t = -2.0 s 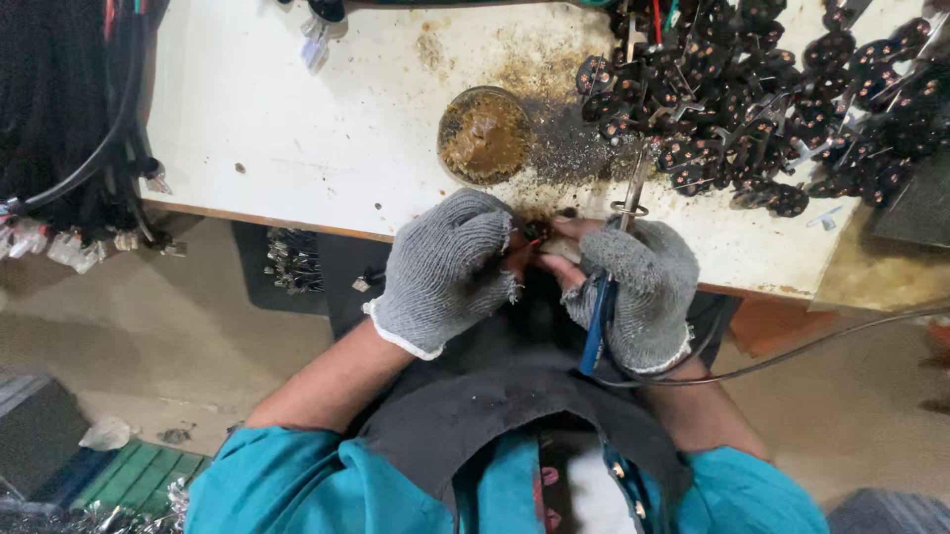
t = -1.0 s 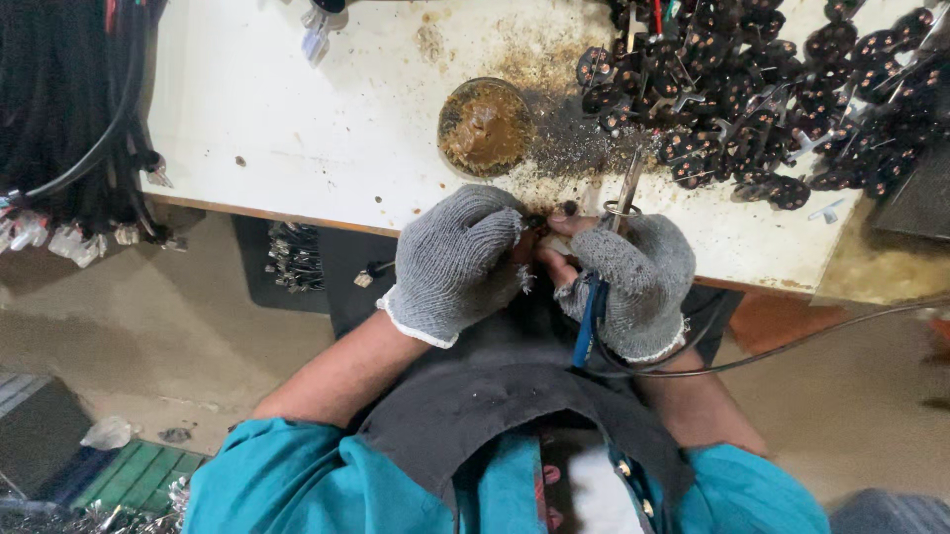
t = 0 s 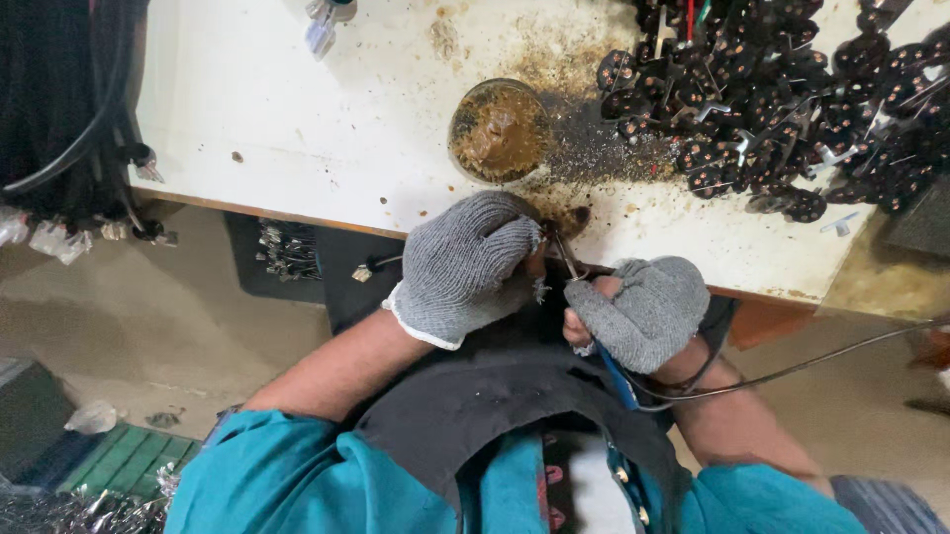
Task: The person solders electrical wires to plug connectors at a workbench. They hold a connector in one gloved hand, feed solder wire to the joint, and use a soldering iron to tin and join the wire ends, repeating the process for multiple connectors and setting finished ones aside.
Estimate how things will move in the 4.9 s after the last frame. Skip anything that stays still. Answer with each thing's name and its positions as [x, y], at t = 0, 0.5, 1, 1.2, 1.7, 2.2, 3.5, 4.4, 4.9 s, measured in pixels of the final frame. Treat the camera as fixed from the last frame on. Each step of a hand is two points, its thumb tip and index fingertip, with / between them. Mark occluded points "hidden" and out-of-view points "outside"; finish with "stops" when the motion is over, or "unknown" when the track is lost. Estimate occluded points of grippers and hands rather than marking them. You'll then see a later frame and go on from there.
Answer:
blue-handled soldering iron: [597, 323] [611, 320] [606, 324] [601, 318] [604, 321] [757, 279] [614, 256] [628, 277] [678, 283]
black cable with colored wires: [386, 261] [385, 259] [386, 259] [387, 258] [386, 257] [389, 258] [388, 256] [385, 256] [466, 162]
round black plug connector: [548, 228] [548, 225] [548, 228] [549, 226] [549, 228] [550, 229] [551, 229] [547, 226] [684, 62]
left hand: [533, 266]/[535, 240] [536, 258]/[535, 237] [536, 260]/[536, 237] [539, 250]/[536, 236] [534, 260]/[535, 237] [537, 252]/[531, 241] [538, 255]/[536, 240] [524, 257]/[528, 237] [465, 175]/[426, 172]
right hand: [573, 305]/[596, 322] [580, 307]/[589, 292] [572, 308]/[585, 307] [568, 315]/[578, 304] [570, 321]/[576, 307] [685, 224]/[687, 221] [575, 248]/[590, 224] [569, 256]/[561, 229] [608, 240]/[608, 228]

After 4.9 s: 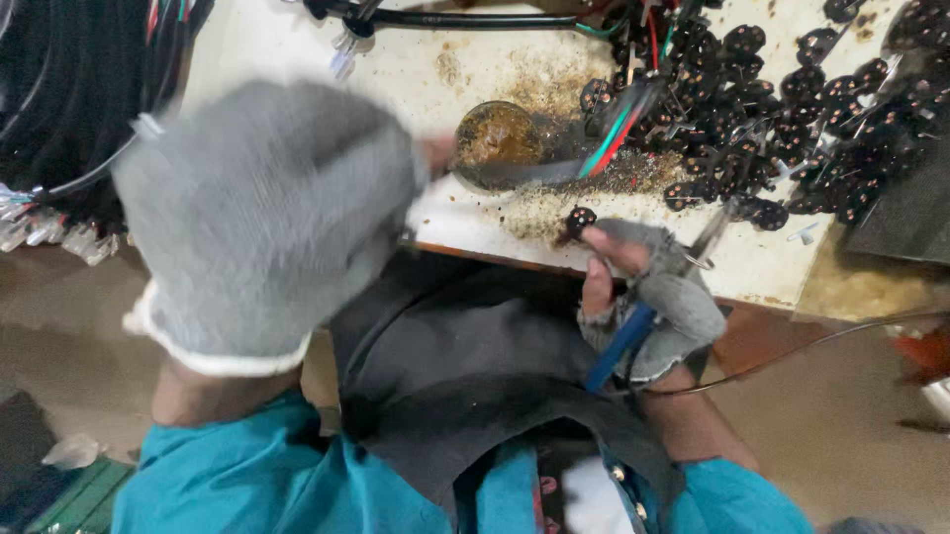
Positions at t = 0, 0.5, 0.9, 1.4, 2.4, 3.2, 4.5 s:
blue-handled soldering iron: [662, 294] [612, 272] [612, 269] [681, 307] [644, 302] [641, 290] [622, 329]
round black plug connector: [580, 223] [563, 225] stops
black cable with colored wires: hidden hidden [121, 105] [511, 318] [525, 316] [505, 293] [514, 269]
left hand: [467, 182]/[433, 181] [274, 123]/[246, 118] [123, 137]/[113, 125] [491, 331]/[490, 303] [515, 318]/[504, 323] [517, 310]/[506, 281] [523, 284]/[515, 255]
right hand: [596, 255]/[596, 244] [571, 248]/[575, 236] [565, 247]/[572, 219] [578, 295]/[581, 284] [555, 305]/[564, 297] [548, 291]/[554, 284] [579, 336]/[597, 296]

